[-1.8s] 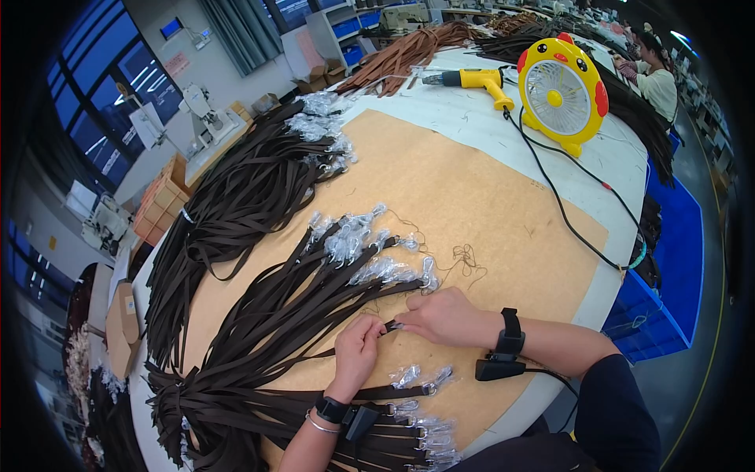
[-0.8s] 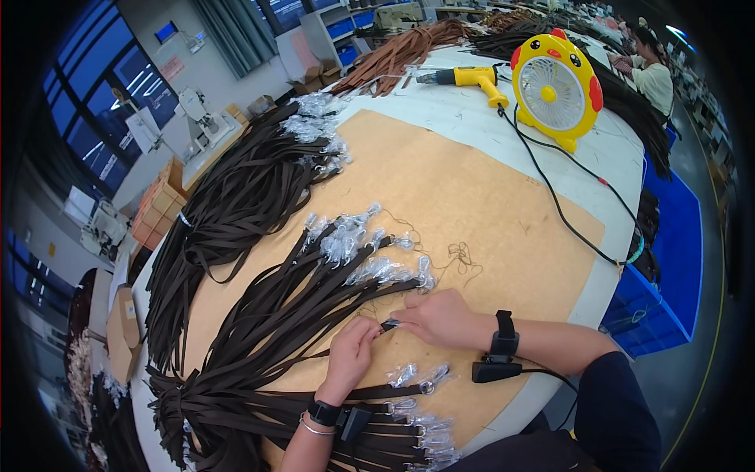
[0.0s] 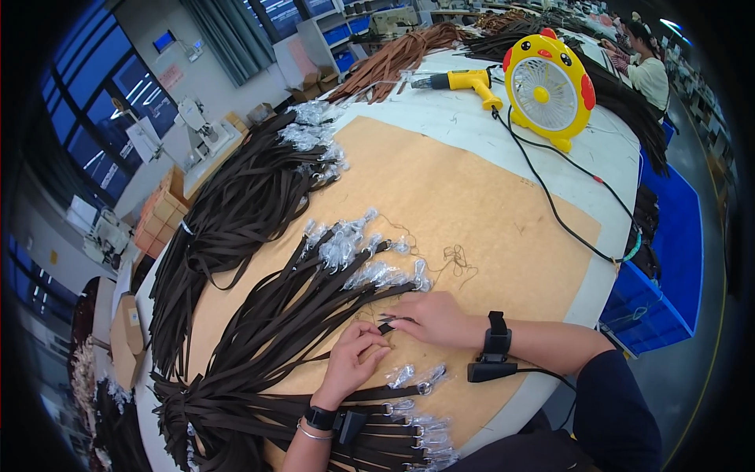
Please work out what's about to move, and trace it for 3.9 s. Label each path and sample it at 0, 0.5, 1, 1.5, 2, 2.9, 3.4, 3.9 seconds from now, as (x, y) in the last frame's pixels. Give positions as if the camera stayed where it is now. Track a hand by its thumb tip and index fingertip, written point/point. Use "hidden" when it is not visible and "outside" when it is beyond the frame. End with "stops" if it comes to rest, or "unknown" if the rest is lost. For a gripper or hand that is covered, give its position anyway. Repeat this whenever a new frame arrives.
small thread snips: (394, 317) (406, 303) (411, 318) (417, 331) (419, 313) (433, 276) (416, 286) hidden
dark strap with wrapped clasp: (381, 330) (373, 341) (381, 389) (384, 396) (381, 408) (381, 408) hidden hidden
dark strap with wrapped clasp: (386, 293) (386, 293) (386, 293) (386, 293) (363, 278) (378, 309) (396, 322) (395, 332)
left hand: (376, 344)/(379, 340) (371, 347)/(365, 340) (384, 394)/(368, 367) (380, 404)/(370, 392) (372, 316)/(374, 289) (371, 311)/(366, 305) (394, 324)/(393, 321) (397, 331)/(397, 327)
right hand: (396, 326)/(394, 319) (400, 308)/(388, 297) (426, 315)/(417, 304) (420, 337)/(421, 332) (426, 315)/(416, 304) (434, 280)/(426, 269) (421, 291)/(420, 286) (413, 285)/(428, 283)

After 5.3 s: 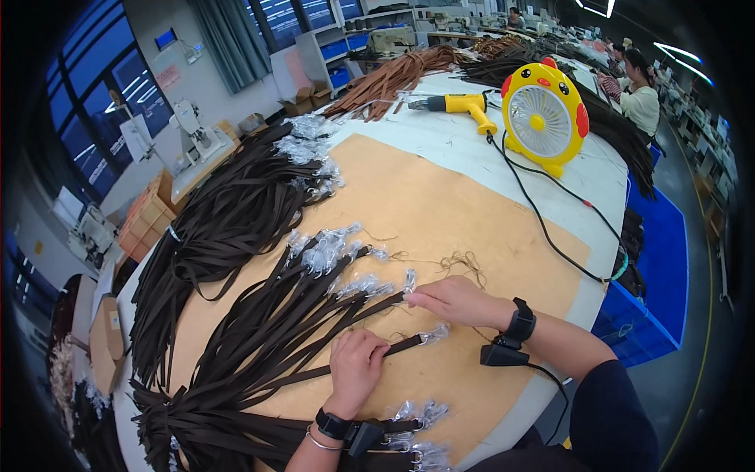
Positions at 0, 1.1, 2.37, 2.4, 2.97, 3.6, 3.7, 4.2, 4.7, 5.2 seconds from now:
left hand: (386, 348)/(384, 345) (399, 346)/(399, 339) (401, 344)/(405, 341) (401, 344)/(405, 341) (402, 339)/(401, 337) (397, 340)/(401, 338) (402, 337)/(404, 336) (381, 329)/(385, 323) (387, 348)/(384, 340) (395, 353)/(391, 345)
right hand: (411, 302)/(420, 304) (427, 346)/(438, 334) (427, 346)/(435, 335) (427, 346)/(435, 335) (425, 344)/(434, 337) (421, 346)/(429, 338) (424, 345)/(433, 337) (417, 346)/(425, 330) (413, 340)/(417, 327) (413, 347)/(417, 335)

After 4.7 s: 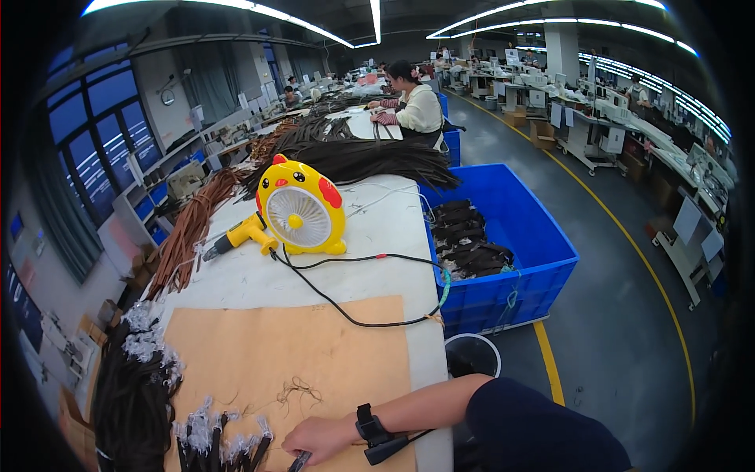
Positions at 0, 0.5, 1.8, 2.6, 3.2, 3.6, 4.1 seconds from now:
small thread snips: (302, 457) (305, 464) (311, 465) (309, 468) (310, 468) (301, 442) (312, 468)
dark strap with wrapped clasp: (295, 466) outside outside stops
left hand: outside outside (306, 471)/outside outside outside (290, 466)/(287, 459) outside
right hand: (308, 464)/(303, 453) (310, 470)/(306, 459) (321, 467)/(316, 460) (318, 470)/(314, 462) (319, 469)/(317, 464) (307, 451)/(302, 446) (321, 469)/(317, 463)

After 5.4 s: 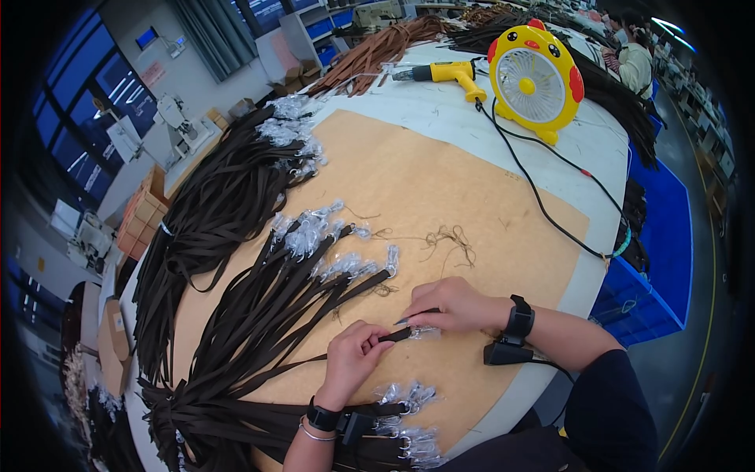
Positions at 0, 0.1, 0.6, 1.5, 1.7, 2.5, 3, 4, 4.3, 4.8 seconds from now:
small thread snips: (418, 314) (414, 303) (412, 298) (428, 245) (419, 264) (402, 304) (396, 296) (408, 307) (408, 314) (409, 314)
dark strap with wrapped clasp: (390, 337) (390, 337) (414, 409) (397, 383) stops
dark strap with wrapped clasp: (367, 284) (367, 284) (367, 284) (384, 324) (384, 323) (387, 315) (390, 314) (391, 328) (393, 327) (395, 323)
tangle of loose thread: (449, 238) (449, 238) (449, 238) (454, 223) (458, 232) stops
left hand: (390, 345)/(385, 334) (390, 345)/(385, 334) (415, 408)/(407, 398) (346, 343)/(344, 337) (380, 332)/(375, 321) (388, 317)/(387, 315) (389, 322)/(388, 315) (391, 321)/(393, 315) (397, 322)/(396, 311) (403, 327)/(396, 320)
right hand: (414, 326)/(409, 319) (413, 315)/(408, 306) (418, 307)/(408, 293) (433, 250)/(426, 237) (418, 268)/(410, 260) (402, 317)/(405, 302) (390, 310)/(386, 300) (415, 312)/(410, 301) (420, 319)/(423, 309) (419, 318)/(426, 310)

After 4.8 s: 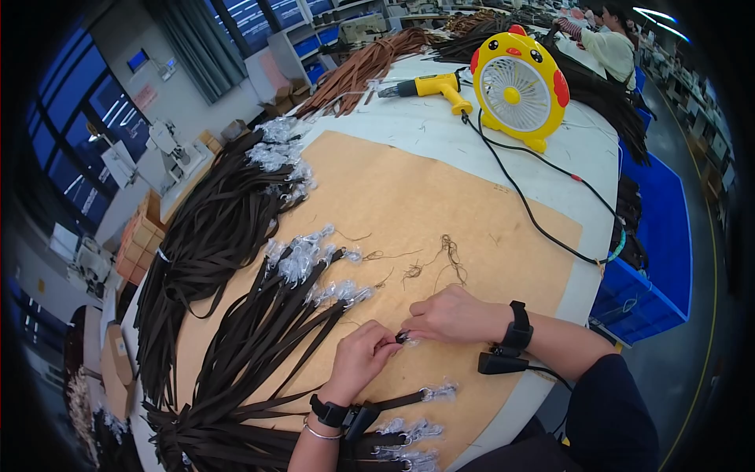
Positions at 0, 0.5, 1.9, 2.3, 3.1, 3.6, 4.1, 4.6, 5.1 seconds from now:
left hand: (399, 347)/(391, 340) (388, 339)/(387, 334) (388, 344)/(393, 332) (390, 345)/(394, 340) (386, 341)/(388, 338) (384, 339)/(388, 337) (364, 340)/(365, 325) (375, 355)/(368, 353) (396, 351)/(388, 341)

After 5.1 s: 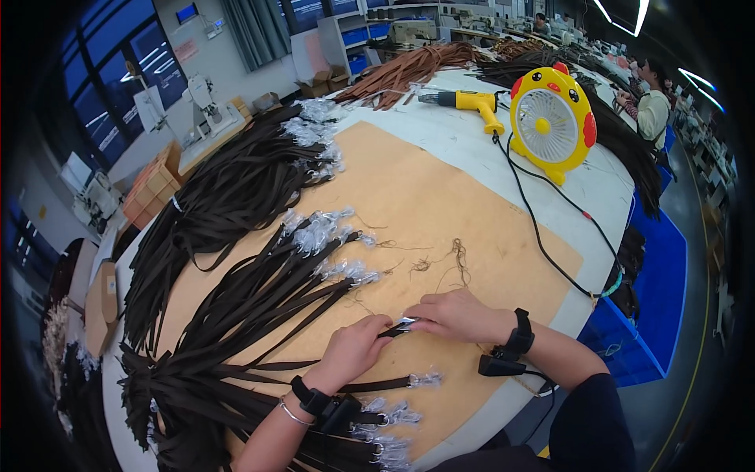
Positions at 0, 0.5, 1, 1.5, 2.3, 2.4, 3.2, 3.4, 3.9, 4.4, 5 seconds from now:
small thread snips: (407, 321) (405, 325) (403, 329) (401, 330) (426, 328) (404, 316) (398, 285) (399, 282) (399, 311) (381, 324) (376, 308)
dark strap with wrapped clasp: (387, 334) (389, 332) (389, 335) (389, 334) (389, 381) (396, 393) (393, 383) stops
dark strap with wrapped clasp: (330, 301) (330, 301) (330, 301) (330, 301) (330, 301) (330, 301) (329, 305) (352, 343) (356, 334) stops
left hand: (390, 337)/(384, 326) (393, 330)/(391, 327) (390, 329)/(388, 327) (389, 327)/(386, 327) (366, 366)/(364, 349) (384, 393)/(386, 387) (337, 288)/(348, 269) (352, 312)/(359, 299) (355, 337)/(354, 328) (368, 334)/(364, 325) (366, 329)/(364, 325)
right hand: (414, 332)/(412, 318) (413, 335)/(411, 321) (418, 336)/(414, 327) (411, 337)/(412, 328) (413, 341)/(418, 336) (396, 327)/(393, 325) (401, 290)/(396, 279) (402, 287)/(399, 277) (391, 332)/(392, 318) (381, 334)/(384, 324) (375, 313)/(376, 307)

